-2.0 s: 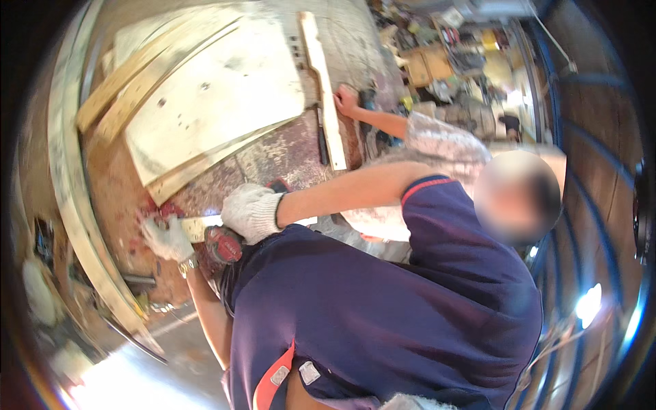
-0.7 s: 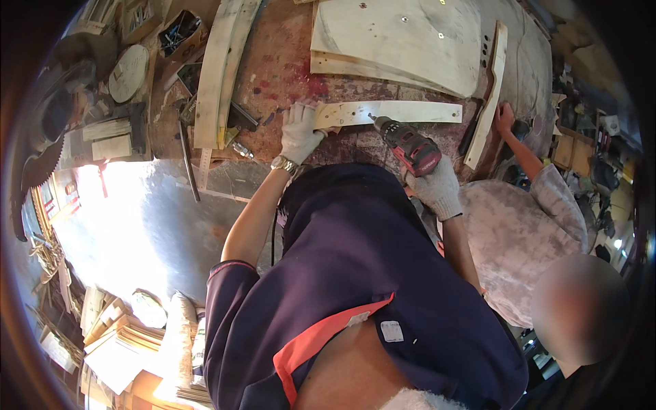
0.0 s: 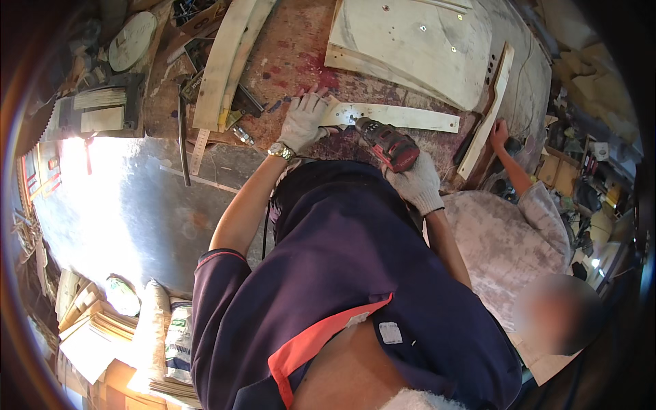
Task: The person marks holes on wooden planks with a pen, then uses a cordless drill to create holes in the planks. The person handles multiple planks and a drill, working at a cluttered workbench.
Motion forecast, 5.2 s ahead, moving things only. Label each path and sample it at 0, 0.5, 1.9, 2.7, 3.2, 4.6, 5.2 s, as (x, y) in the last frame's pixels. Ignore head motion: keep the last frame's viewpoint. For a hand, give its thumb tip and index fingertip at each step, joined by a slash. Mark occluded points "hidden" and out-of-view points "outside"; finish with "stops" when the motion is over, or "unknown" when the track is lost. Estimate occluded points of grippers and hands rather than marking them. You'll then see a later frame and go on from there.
red and black cordless drill: (388, 143) (377, 136) (376, 136) (381, 134) (377, 136) (369, 140) (368, 138)
right hand: (383, 166)/(391, 159) (373, 156)/(380, 149) (373, 156)/(382, 149) (375, 154)/(380, 142) (373, 157)/(380, 147) stops

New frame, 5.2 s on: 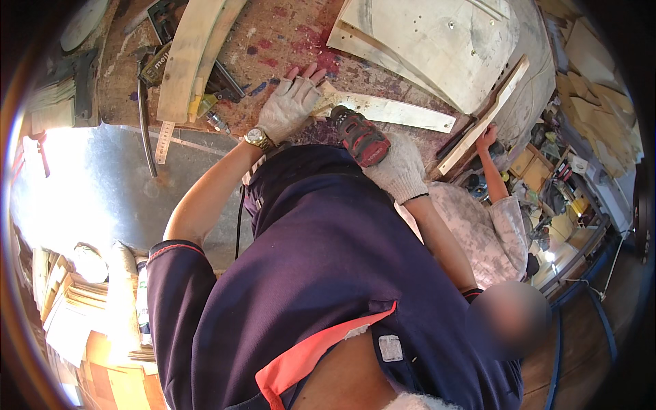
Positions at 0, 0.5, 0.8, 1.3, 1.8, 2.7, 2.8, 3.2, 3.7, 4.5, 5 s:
red and black cordless drill: (361, 136) (360, 136) (360, 135) (361, 134) (385, 135) (428, 161) (428, 164) (413, 184) (408, 187) (418, 164) (413, 164)
pale wooden plank with holes: (388, 111) (388, 112) (387, 112) (373, 111) (345, 109) (392, 72) (448, 70) (446, 219) stops
pale wooden plank with holes: hidden hidden hidden hidden hidden outside outside outside outside (365, 122) (372, 121)
left hand: (317, 119)/(322, 83) (319, 120)/(320, 85) (321, 118)/(320, 84) (313, 112)/(326, 83) (308, 104)/(327, 82) (334, 61)/(323, 63) (393, 57)/(380, 40) outside outside (262, 123)/(274, 99) (298, 111)/(311, 86)
right hand: (360, 156)/(370, 147) (359, 156)/(370, 146) (362, 154)/(372, 140) (371, 152)/(381, 136) (393, 153)/(402, 136) (406, 170)/(422, 158) (406, 171)/(421, 159) (394, 191)/(404, 180) (387, 192)/(399, 186) (396, 176)/(408, 160) (393, 178)/(404, 166)

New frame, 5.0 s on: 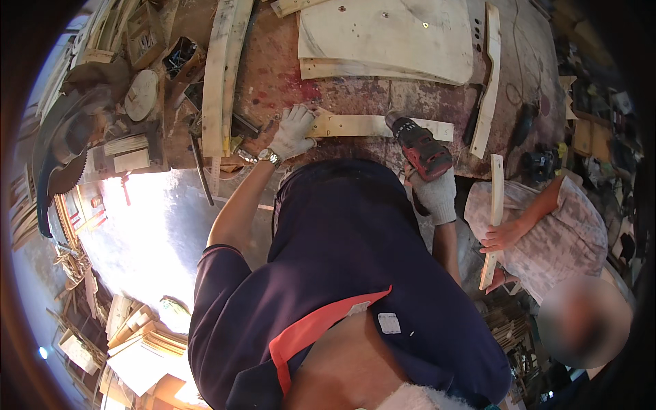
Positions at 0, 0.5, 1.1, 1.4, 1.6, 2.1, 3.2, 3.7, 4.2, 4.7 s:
red and black cordless drill: (420, 147) (391, 147) (373, 138) (374, 136) (374, 136) (377, 136) (374, 137) (375, 136) (374, 138) (373, 142)
right hand: (405, 166)/(415, 152) (384, 169)/(392, 158) (371, 157)/(381, 149) (372, 157)/(382, 149) (373, 157)/(383, 150) (373, 157)/(384, 150) (371, 155)/(378, 147) (372, 156)/(379, 145) (369, 157)/(379, 146) (367, 158)/(381, 150)

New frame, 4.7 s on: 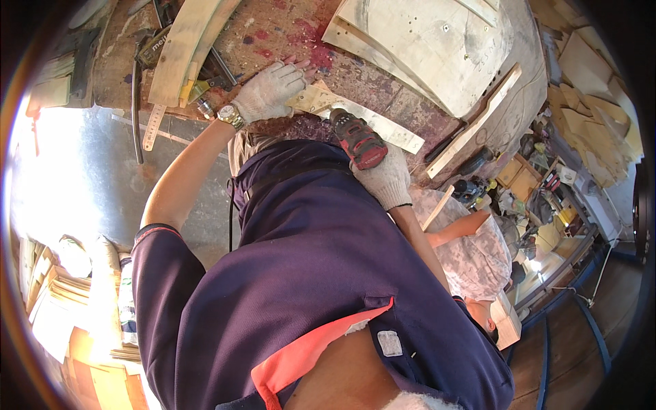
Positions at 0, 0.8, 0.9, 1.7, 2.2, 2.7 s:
red and black cordless drill: (359, 139) (359, 138) (359, 138) (358, 139) (360, 141) (391, 154)
left hand: (290, 111)/(312, 74) (289, 114)/(308, 80) (288, 114)/(307, 80) (287, 114)/(310, 81) (284, 112)/(312, 81) (304, 115)/(316, 85)
right hand: (348, 156)/(362, 148) (348, 157)/(361, 149) (347, 157)/(361, 150) (352, 158)/(364, 150) (360, 159)/(370, 150) (378, 173)/(388, 154)

